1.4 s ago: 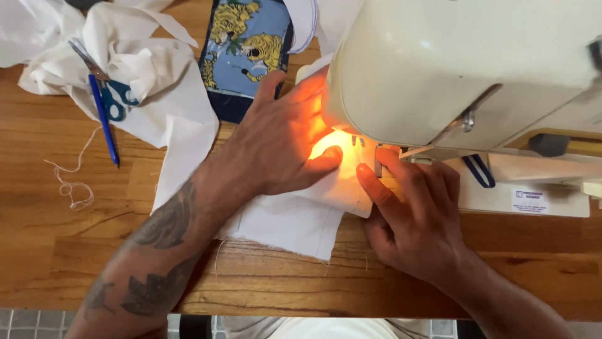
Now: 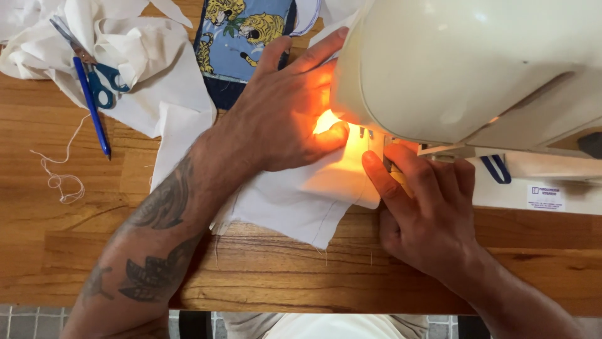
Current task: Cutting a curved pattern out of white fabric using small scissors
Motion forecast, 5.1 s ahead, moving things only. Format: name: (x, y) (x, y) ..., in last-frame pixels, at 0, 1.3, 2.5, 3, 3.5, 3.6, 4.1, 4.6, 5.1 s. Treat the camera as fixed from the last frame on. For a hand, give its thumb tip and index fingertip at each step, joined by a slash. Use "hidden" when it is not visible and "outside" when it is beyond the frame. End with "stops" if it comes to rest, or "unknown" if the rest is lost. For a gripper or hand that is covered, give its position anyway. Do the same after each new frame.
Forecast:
curved white fabric piece with blue outline: (299, 179) (303, 171) (307, 157) (320, 162) (330, 175) (337, 182) (289, 166) (281, 167) (276, 163)
dark blue thread snips: (496, 169) (496, 169) (489, 141) (486, 145) (483, 147) (482, 148) (457, 116) (358, 156) (331, 130)
left hand: (340, 128)/(348, 103) (336, 6)/(409, 62) (301, 110)/(248, 128) (350, 125)/(292, 76) (368, 152)/(328, 128) (368, 123)/(345, 92) (288, 127)/(260, 121) (277, 107)/(264, 101) (271, 105)/(253, 84)
right hand: (398, 192)/(369, 159) (398, 199)/(372, 158) (477, 176)/(478, 159) (426, 120)/(438, 131) (412, 113)/(414, 106) (399, 119)/(399, 111) (462, 156)/(472, 143) (375, 178)/(376, 150) (334, 157)/(349, 137)

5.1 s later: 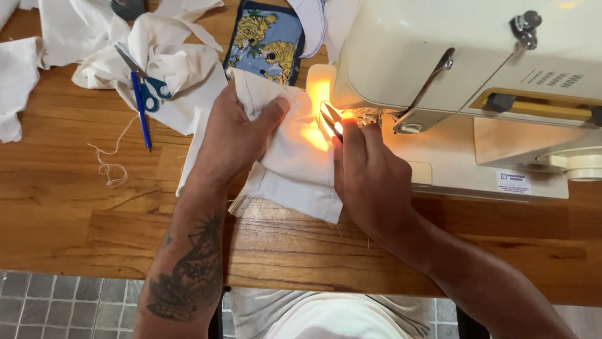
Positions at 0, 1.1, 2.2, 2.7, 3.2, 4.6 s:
curved white fabric piece with blue outline: (290, 146) (280, 133) (315, 256) (329, 289) (339, 257) (330, 263)
dark blue thread snips: (334, 122) (385, 189) (410, 274) (432, 261) (426, 224) (382, 270)
left hand: (288, 98)/(274, 85) (283, 134)/(266, 89) (351, 294)/(321, 252) (366, 325)/(338, 264) (367, 313)/(346, 260) (344, 279)/(348, 252)
right hand: (336, 140)/(348, 124) (382, 205)/(392, 176) (382, 276)/(402, 310) (403, 258)/(390, 269) (377, 236)/(403, 234) (377, 282)/(386, 270)

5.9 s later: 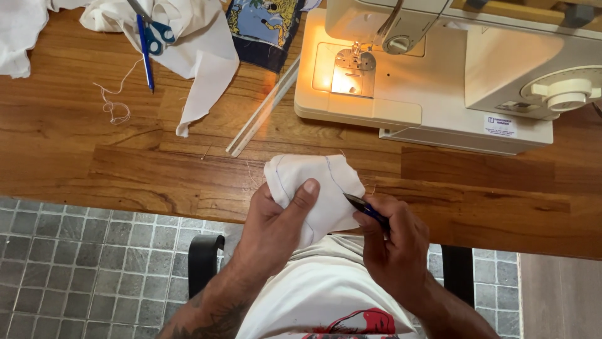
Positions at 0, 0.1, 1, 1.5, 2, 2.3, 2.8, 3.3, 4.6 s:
curved white fabric piece with blue outline: (318, 193) (319, 193) (318, 178) (328, 192) (342, 184) (344, 187) (337, 192) (341, 194) (339, 198)
dark blue thread snips: (369, 211) (382, 213) (443, 168) (400, 184) (433, 146) (450, 135) (454, 137) (441, 138) (394, 192)
left hand: (315, 184)/(327, 182) (312, 181)/(325, 176) (334, 180)/(335, 190) (335, 210)/(342, 203) (341, 223)/(352, 217) (334, 224)/(348, 215) (319, 202)/(332, 171) (350, 160)/(341, 148) (339, 173)/(350, 164)
right hand: (364, 215)/(370, 201) (376, 213)/(378, 200) (424, 152)/(416, 162) (375, 180)/(364, 175) (388, 145)/(404, 156) (411, 124)/(430, 166) (414, 124)/(434, 179) (407, 128)/(423, 186) (389, 203)/(403, 180)

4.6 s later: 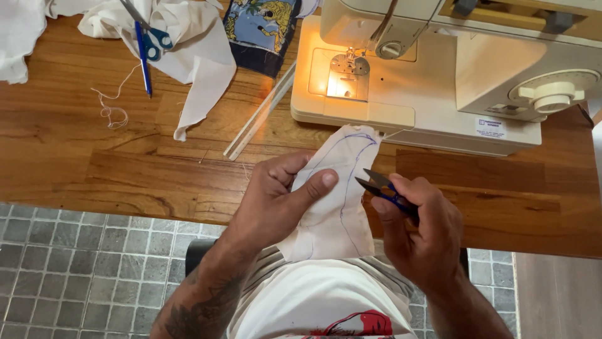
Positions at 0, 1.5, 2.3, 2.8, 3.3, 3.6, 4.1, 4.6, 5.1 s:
curved white fabric piece with blue outline: (334, 200) (337, 198) (337, 198) (328, 198) (313, 187) (310, 186) (311, 191) (279, 172) (258, 154)
dark blue thread snips: (388, 193) (386, 190) (406, 183) (376, 188) (372, 174) (350, 174) (352, 173) (355, 227) (351, 231)
left hand: (334, 175)/(344, 167) (336, 174)/(343, 170) (334, 175)/(341, 174) (337, 162)/(339, 160) (293, 140)/(298, 140) (300, 142)/(305, 141) (310, 139)/(314, 143) (257, 94)/(264, 95) (200, 27)/(194, 49)
right hand: (383, 205)/(396, 181) (379, 198)/(392, 181) (411, 200)/(407, 180) (344, 167)/(344, 165) (370, 182)/(368, 162) (342, 180)/(352, 166) (345, 174)/(349, 165) (330, 249)/(342, 249) (335, 235)/(356, 250)

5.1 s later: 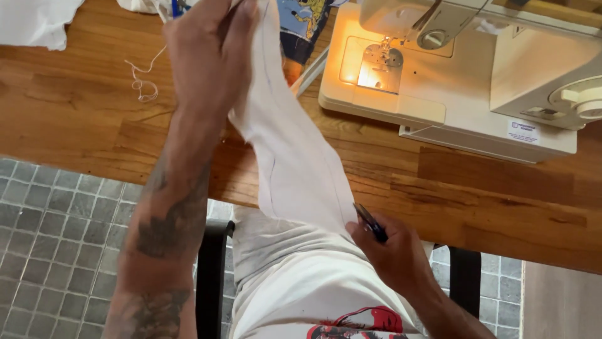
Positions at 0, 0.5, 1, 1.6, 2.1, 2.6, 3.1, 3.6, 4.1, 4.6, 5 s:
curved white fabric piece with blue outline: (287, 137) (283, 130) (282, 130) (278, 136) (278, 136) (282, 134) (275, 135) (277, 138) (277, 142) (262, 121) (262, 121)
dark blue thread snips: (371, 223) (383, 223) (380, 208) (403, 196) (401, 193) (343, 205) (370, 162) (385, 168) stops
small teal-handled scissors: (199, 4) (199, 4) (199, 4) (199, 4) (199, 4) (199, 4) (199, 4) outside outside (237, 155) (343, 167)
blue pen: (175, 8) (175, 8) (175, 8) (175, 8) (175, 8) (175, 8) (175, 8) (163, 5) (154, 25) (166, 44) (166, 44)
left hand: (245, 3)/(237, 25) (258, 59)/(247, 36) (309, 207)/(305, 192) (237, 195)/(232, 198) (240, 142)/(238, 148) (259, 152)/(249, 145) (187, 48)/(170, 39) (173, 14)/(177, 31) (134, 24)/(151, 32) (235, 187)/(237, 182) (324, 212)/(321, 205)
right hand: (352, 227)/(372, 244) (367, 219)/(366, 227) (385, 216)/(369, 217) (399, 205)/(411, 185) (391, 196)/(401, 181) (335, 209)/(334, 186) (370, 168)/(377, 142) (323, 196)/(319, 169) (305, 171)/(304, 142) (305, 193)/(324, 168) (343, 195)/(366, 161)

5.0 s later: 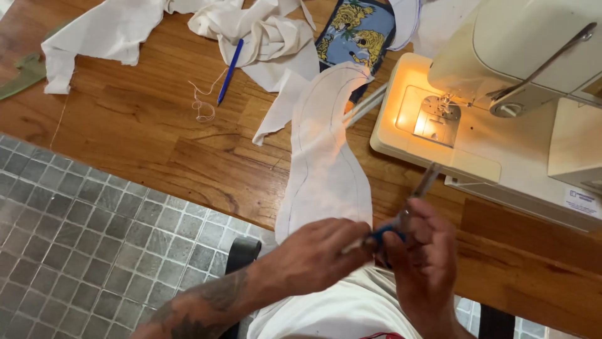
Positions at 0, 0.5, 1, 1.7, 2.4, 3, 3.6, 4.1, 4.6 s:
curved white fabric piece with blue outline: (320, 160) (322, 158) (298, 132) (263, 140) (263, 140) (241, 106) (231, 79) (233, 103) (226, 109)
small teal-handled scissors: (403, 219) (374, 237) (355, 219) (336, 294) (348, 241) (349, 215) (360, 183) (351, 174) (265, 213)
left hand: (372, 257)/(368, 248) (329, 83)/(322, 67) (271, 40)/(272, 42) (292, 164)/(281, 168) (260, 198)/(253, 189) (215, 103)/(211, 102) (216, 61)/(205, 89) (240, 155)/(215, 146) (220, 157)/(215, 145)
right hand: (391, 241)/(415, 208) (366, 252)/(371, 241) (361, 222)/(358, 211) (336, 308)/(327, 299) (362, 268)/(354, 241) (369, 216)/(359, 196) (373, 182)/(367, 165) (373, 166)/(370, 160) (261, 241)/(267, 223)

